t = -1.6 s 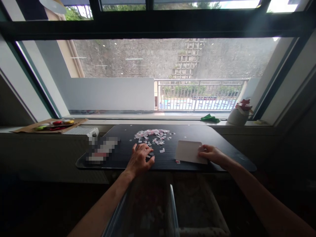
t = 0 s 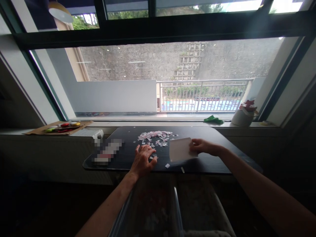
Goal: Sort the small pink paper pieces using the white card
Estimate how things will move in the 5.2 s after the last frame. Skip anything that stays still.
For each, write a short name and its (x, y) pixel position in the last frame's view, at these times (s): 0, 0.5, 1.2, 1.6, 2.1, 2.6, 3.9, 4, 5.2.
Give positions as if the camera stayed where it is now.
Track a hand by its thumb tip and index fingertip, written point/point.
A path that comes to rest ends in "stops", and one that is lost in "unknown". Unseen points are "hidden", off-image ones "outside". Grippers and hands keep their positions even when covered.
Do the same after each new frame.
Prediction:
white card: (182, 149) (187, 156) (202, 157) (193, 150) (171, 150) (169, 153) (169, 157) (170, 155) (176, 155)
small pink paper piece: (167, 166) (185, 171) (189, 172) hidden hidden hidden hidden hidden hidden
left hand: (156, 157)/(157, 153) (155, 156)/(157, 153) (155, 156)/(156, 153) (142, 146)/(146, 146) (146, 161)/(151, 159) (147, 161)/(151, 158) (143, 156)/(147, 153) (142, 156)/(146, 152) (149, 172)/(153, 167)
right hand: (189, 152)/(188, 147) (194, 156)/(191, 151) (209, 159)/(207, 155) (200, 153)/(199, 149) (177, 151)/(177, 147) (175, 154)/(176, 150) (176, 159)/(177, 156) (177, 158)/(178, 155) (182, 158)/(182, 154)

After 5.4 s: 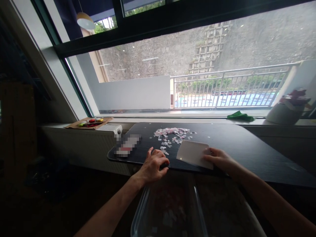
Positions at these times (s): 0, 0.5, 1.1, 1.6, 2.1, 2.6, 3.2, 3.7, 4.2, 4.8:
white card: (194, 154) (194, 154) (186, 145) (183, 146) (184, 145) (193, 149) (191, 153) (188, 147) (190, 154) (186, 158)
left hand: (167, 169)/(169, 167) (166, 176)/(171, 177) (164, 157)/(167, 156) (161, 157)/(163, 157) (157, 151)/(160, 152) (157, 151)/(160, 151) (156, 152)/(160, 150) (157, 152)/(160, 150) (160, 156)/(163, 156) (161, 157)/(163, 157)
right hand: (201, 158)/(201, 154) (201, 157)/(201, 153) (195, 149)/(195, 147) (192, 149)/(191, 147) (193, 147)/(193, 147) (201, 152)/(202, 150) (202, 154)/(201, 152) (196, 150)/(196, 148) (198, 158)/(198, 155) (196, 161)/(195, 157)

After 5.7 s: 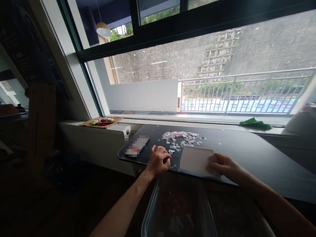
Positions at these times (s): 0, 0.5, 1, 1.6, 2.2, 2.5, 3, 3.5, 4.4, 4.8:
white card: (197, 161) (196, 162) (200, 161) (201, 161) (200, 161) (201, 161) (202, 161) (201, 161) (196, 151) (200, 152)
left hand: (169, 160)/(172, 160) (168, 159)/(171, 160) (176, 170)/(178, 168) (178, 172)/(178, 173) (177, 176)/(176, 178) (169, 166)/(174, 167) (179, 175)/(181, 171) (181, 179)/(177, 181) (175, 157)/(177, 158) (175, 157)/(177, 157)
right hand: (207, 164)/(206, 161) (206, 165)/(206, 162) (209, 165)/(208, 161) (209, 165)/(208, 161) (209, 164)/(208, 160) (209, 164)/(207, 160) (210, 164)/(209, 161) (210, 166)/(209, 161) (207, 153)/(205, 151) (212, 156)/(211, 153)

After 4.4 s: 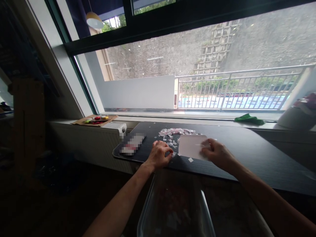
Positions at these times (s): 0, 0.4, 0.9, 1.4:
white card: (193, 147) (196, 148) (210, 150) (220, 154)
right hand: (203, 148)/(201, 147) (208, 151)/(206, 148) (220, 153)/(219, 150) (229, 156)/(226, 155)

